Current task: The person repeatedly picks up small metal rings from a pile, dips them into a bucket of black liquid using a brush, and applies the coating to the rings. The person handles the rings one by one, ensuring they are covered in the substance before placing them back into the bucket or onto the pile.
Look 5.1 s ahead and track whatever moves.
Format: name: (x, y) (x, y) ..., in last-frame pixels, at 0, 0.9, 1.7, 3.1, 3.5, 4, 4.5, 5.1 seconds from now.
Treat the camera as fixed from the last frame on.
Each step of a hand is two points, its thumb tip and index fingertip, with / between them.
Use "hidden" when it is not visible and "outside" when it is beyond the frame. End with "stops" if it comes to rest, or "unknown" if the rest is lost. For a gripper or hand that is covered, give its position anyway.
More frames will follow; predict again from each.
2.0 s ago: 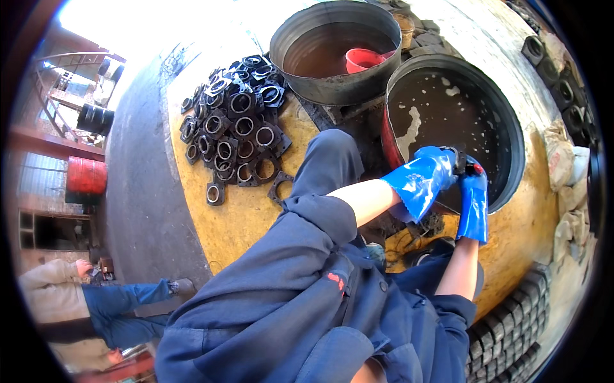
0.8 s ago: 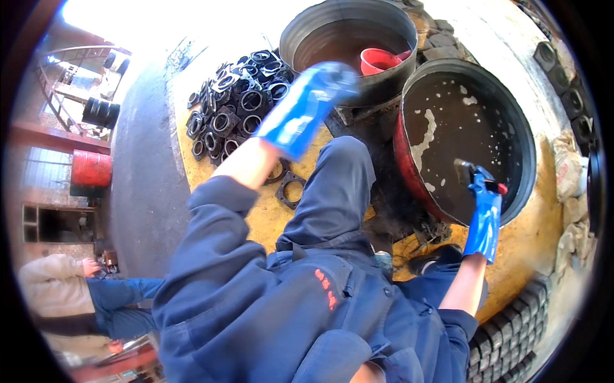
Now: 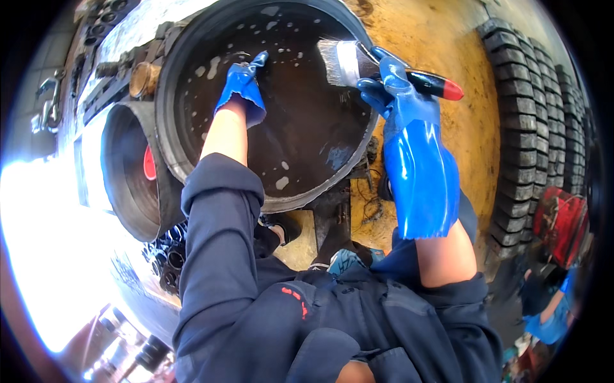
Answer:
paintbrush with red-tipped black handle: (382, 71) (394, 69) (380, 64) (273, 155) (274, 149) (266, 150) (285, 156) (281, 142)
black metal ring with square flange: hidden hidden (314, 100) (248, 146) (255, 154) stops
left hand: (267, 64)/(260, 65) (297, 83)/(295, 78) (328, 93)/(330, 87) (242, 150)/(237, 148) (246, 145)/(238, 147) (247, 147)/(239, 147) (262, 171)/(250, 156) (240, 148)/(242, 149)
right hand: (380, 70)/(372, 68) (404, 90)/(395, 88) (375, 64)/(372, 69) (274, 157)/(254, 152) (266, 158)/(277, 151) (277, 160)/(270, 146) (273, 165)/(282, 159) (269, 162)/(277, 151)

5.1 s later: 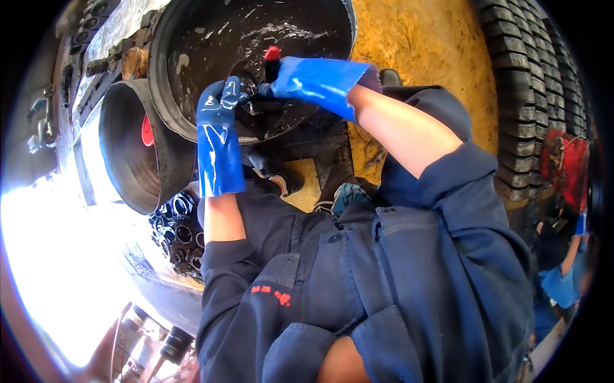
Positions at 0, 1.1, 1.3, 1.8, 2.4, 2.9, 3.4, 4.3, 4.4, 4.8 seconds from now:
paintbrush with red-tipped black handle: (271, 75) (242, 96) (249, 95) (273, 86) (273, 81) (235, 67) (283, 75) (264, 84) (258, 81) (259, 91)
black metal ring with square flange: (248, 87) (237, 109) (227, 116) (244, 102) (242, 92) (229, 101) (239, 93) (241, 96) (244, 96) (235, 109)
left hand: (231, 81)/(234, 87) (234, 89)/(243, 91) (239, 122)/(238, 117) (247, 116)/(236, 114) (224, 88)/(224, 90) (179, 96)/(210, 87) (190, 89)/(216, 89) (212, 72)/(224, 76) (211, 74)/(224, 76) (228, 70)/(240, 62)
right hand: (261, 92)/(269, 86) (252, 109)/(256, 104) (254, 112)/(258, 107) (265, 95)/(272, 90) (263, 88)/(270, 85) (229, 72)/(237, 81) (271, 81)/(283, 78) (258, 90)/(261, 79) (253, 80)/(254, 71) (255, 104)/(262, 99)

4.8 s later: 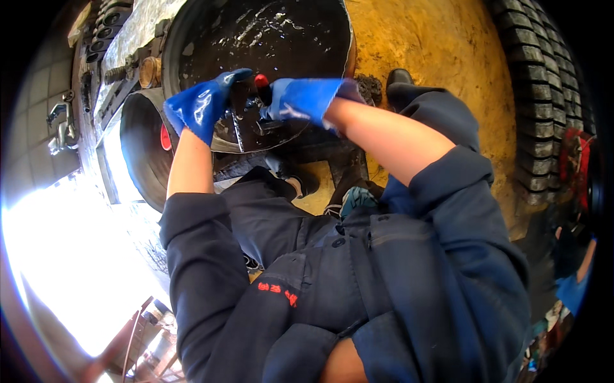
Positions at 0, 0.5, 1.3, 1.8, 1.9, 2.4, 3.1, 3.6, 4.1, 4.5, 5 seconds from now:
paintbrush with red-tipped black handle: (266, 100) (268, 102) (271, 77) (262, 92) (266, 80) (254, 75) (250, 54) (272, 32) (257, 74) (252, 78) (247, 86)
black metal ring with square flange: (246, 117) (248, 114) (247, 113) (248, 110) (249, 109) (248, 107) (254, 105) (252, 91) (266, 110) (258, 113) (251, 125)
left hand: (236, 81)/(248, 72) (249, 98)/(251, 102) (222, 97)/(234, 101) (228, 95)/(236, 102) (228, 96)/(237, 100) (219, 109)/(216, 97) (210, 97)/(223, 92) (242, 97)/(243, 92) (255, 102)/(252, 95) (233, 88)/(227, 85) (215, 107)/(217, 115)
right hand: (262, 113)/(270, 107) (268, 115)/(279, 108) (274, 85)/(275, 79) (259, 99)/(269, 92) (269, 99)/(280, 96) (258, 90)/(269, 90) (261, 55)/(265, 63) (264, 40)/(268, 46) (259, 80)/(265, 76) (249, 91)/(260, 87) (241, 94)/(251, 94)

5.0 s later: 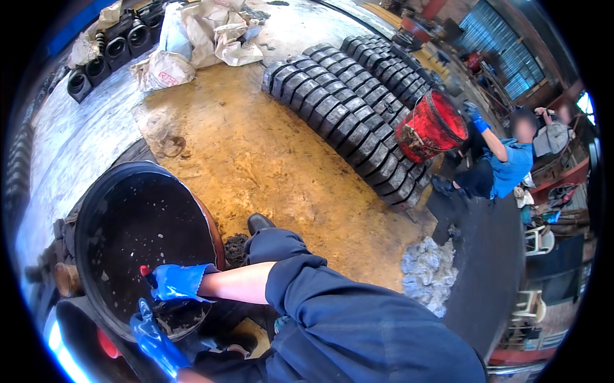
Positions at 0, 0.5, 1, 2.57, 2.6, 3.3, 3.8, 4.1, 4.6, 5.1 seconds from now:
paintbrush with red-tipped black handle: (155, 284) (158, 290) (152, 287) (167, 249) (170, 250) (169, 299) (163, 272) (150, 249) (107, 189) (160, 263)
black metal ring with square flange: (175, 314) (175, 318) (173, 313) (162, 292) (162, 292) (152, 299) (148, 296) (150, 303) (151, 308) (150, 300)
left hand: (142, 307)/(145, 314) (151, 309)/(156, 304) (148, 305)/(154, 301) (135, 304)/(141, 296) (136, 303)/(142, 296) (128, 309)/(134, 302) (124, 313)/(129, 302) (143, 333)/(129, 316) (138, 330)/(129, 316) (135, 313)/(139, 300)
right hand: (155, 292)/(161, 290) (161, 300)/(167, 296) (151, 296)/(158, 294) (165, 251)/(168, 252) (169, 251)/(172, 251) (167, 305)/(162, 303) (158, 274)/(168, 277) (149, 245)/(148, 250) (107, 179)/(108, 185) (152, 264)/(163, 268)

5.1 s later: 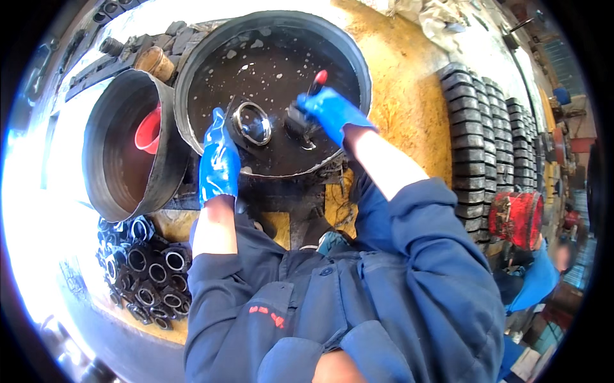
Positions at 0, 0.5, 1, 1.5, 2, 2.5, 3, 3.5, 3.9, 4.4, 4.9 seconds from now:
paintbrush with red-tipped black handle: (307, 102) (287, 90) (311, 105) (286, 114) (305, 100) (308, 111) (280, 106) (308, 109) (279, 120) (294, 111) (271, 112)
black metal ring with square flange: (250, 124) (259, 138) (245, 125) (240, 124) (249, 128) (249, 125) (255, 128) (250, 125) (242, 131) (248, 130) (254, 144)
left hand: (225, 122)/(236, 117) (223, 114)/(239, 115) (202, 114)/(226, 111) (206, 113)/(217, 115) (212, 113)/(227, 114) (212, 110)/(222, 110) (216, 110)/(223, 116) (212, 113)/(214, 127) (206, 117)/(217, 122) (215, 113)/(226, 117) (219, 111)/(228, 114)
right hand: (302, 97)/(301, 109) (284, 88)/(278, 91) (303, 102)/(302, 112) (285, 116)/(284, 123) (301, 107)/(298, 112) (298, 110)/(298, 114) (275, 109)/(268, 105) (299, 108)/(300, 112) (276, 122)/(267, 118) (290, 112)/(293, 112) (264, 110)/(260, 112)

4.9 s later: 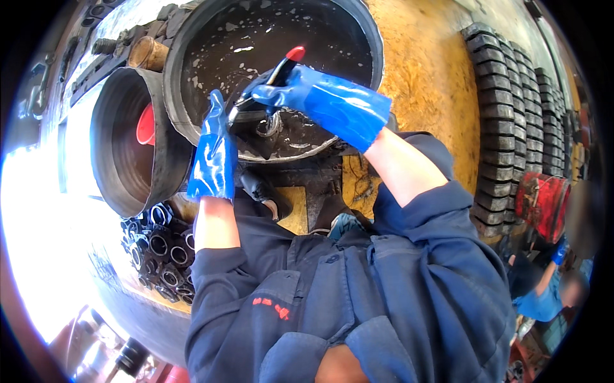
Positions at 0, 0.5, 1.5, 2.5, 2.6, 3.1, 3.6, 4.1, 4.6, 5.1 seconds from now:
paintbrush with red-tipped black handle: (265, 89) (315, 79) (313, 109) (318, 106) (318, 106) (327, 107) (326, 105) (323, 108) (324, 108) (317, 109)
black metal ring with square flange: (257, 122) (263, 105) (264, 126) (271, 121) (262, 119) (266, 121) (269, 117) (268, 120) stops
left hand: (212, 93)/(226, 93) (209, 92)/(217, 88) (216, 111)/(234, 97) (233, 100)/(253, 100) (230, 97)/(247, 99) (248, 94)/(250, 105) (258, 90)/(261, 104) (257, 89)/(258, 102) (255, 87)/(258, 102) (251, 85)/(256, 102)
right hand: (255, 89)/(254, 90) (311, 73)/(306, 86) (312, 114)/(313, 108) (310, 109)/(317, 106) (311, 108)/(318, 105) (314, 110)/(322, 103) (314, 108)/(324, 102) (314, 110)/(323, 104) stops

